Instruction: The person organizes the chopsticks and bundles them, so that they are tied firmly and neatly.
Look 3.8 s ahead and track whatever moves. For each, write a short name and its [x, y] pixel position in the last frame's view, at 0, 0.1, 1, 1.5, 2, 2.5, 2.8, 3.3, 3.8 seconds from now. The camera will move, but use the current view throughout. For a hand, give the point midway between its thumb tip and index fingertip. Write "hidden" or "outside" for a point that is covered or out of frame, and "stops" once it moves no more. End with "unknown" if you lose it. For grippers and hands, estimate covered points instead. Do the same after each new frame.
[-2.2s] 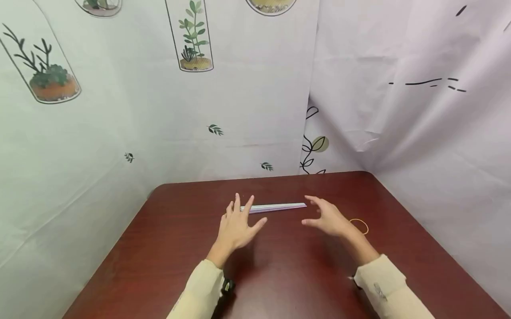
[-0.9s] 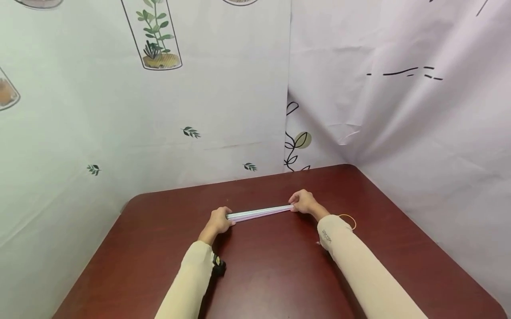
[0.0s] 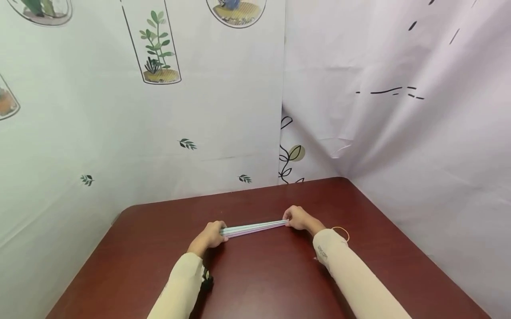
bundle of pastel chopsticks: [255, 228] [256, 228] [258, 228] [261, 222] [260, 212] [264, 214] [262, 214] [260, 211] [258, 210]
left hand: [223, 235] [223, 237] [227, 239] [229, 235] [231, 221] [240, 227] [238, 224] [233, 220] [230, 216]
right hand: [283, 225] [284, 227] [287, 228] [287, 221] [291, 208] [296, 205] [296, 207] [290, 204] [284, 208]

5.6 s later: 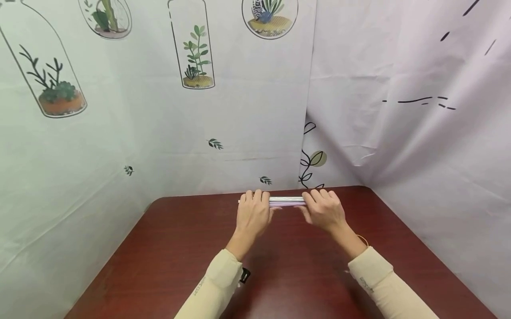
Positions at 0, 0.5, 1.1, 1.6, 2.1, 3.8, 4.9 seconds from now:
yellow rubber band: [360, 242] [360, 242] [360, 242] [360, 242] [360, 242] [354, 240] [326, 193]
left hand: [269, 204] [264, 201] [267, 206] [266, 205] [267, 205] [256, 203] [255, 203]
right hand: [300, 202] [295, 200] [295, 201] [294, 198] [298, 200] [354, 233] [323, 189]

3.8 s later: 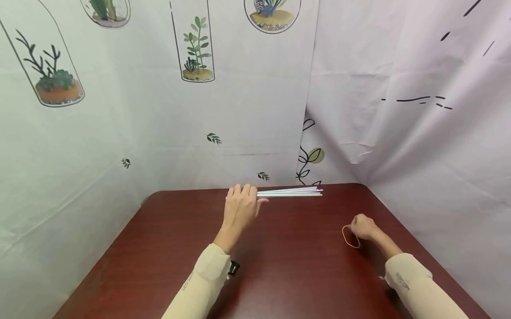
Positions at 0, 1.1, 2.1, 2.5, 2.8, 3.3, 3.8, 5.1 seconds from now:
yellow rubber band: [350, 236] [326, 189] [299, 197] [301, 199] [304, 197] [315, 192] [312, 196] [305, 194]
right hand: [351, 229] [322, 185] [294, 199] [294, 200] [299, 193] [315, 185] [306, 190] [300, 195]

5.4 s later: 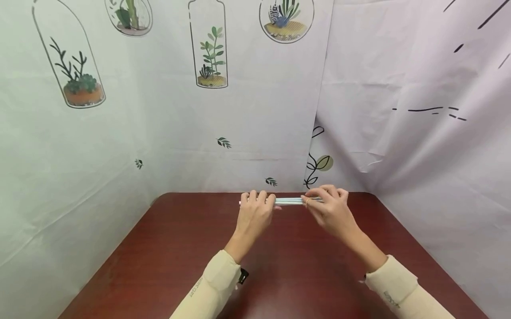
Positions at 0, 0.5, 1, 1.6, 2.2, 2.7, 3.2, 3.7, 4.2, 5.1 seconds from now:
yellow rubber band: [306, 200] [317, 200] [327, 197] [317, 197] [312, 201] [308, 203] [306, 203] [301, 205] stops
right hand: [301, 203] [311, 201] [324, 191] [322, 197] [311, 206] [307, 207] [306, 209] [300, 210] [295, 211] [299, 204]

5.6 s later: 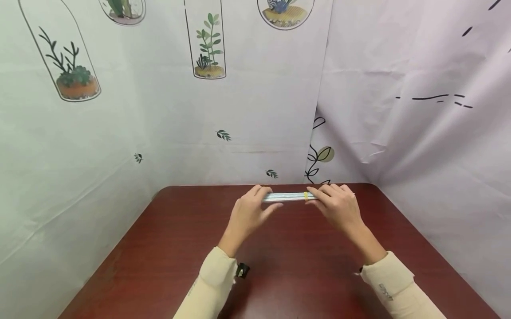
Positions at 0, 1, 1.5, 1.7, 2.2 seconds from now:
bundle of pastel chopsticks: [295, 196] [293, 200] [285, 193] [283, 192] [283, 196]
yellow rubber band: [306, 196] [296, 200] [287, 193] [284, 192] [285, 196]
left hand: [273, 202] [266, 201] [255, 194] stops

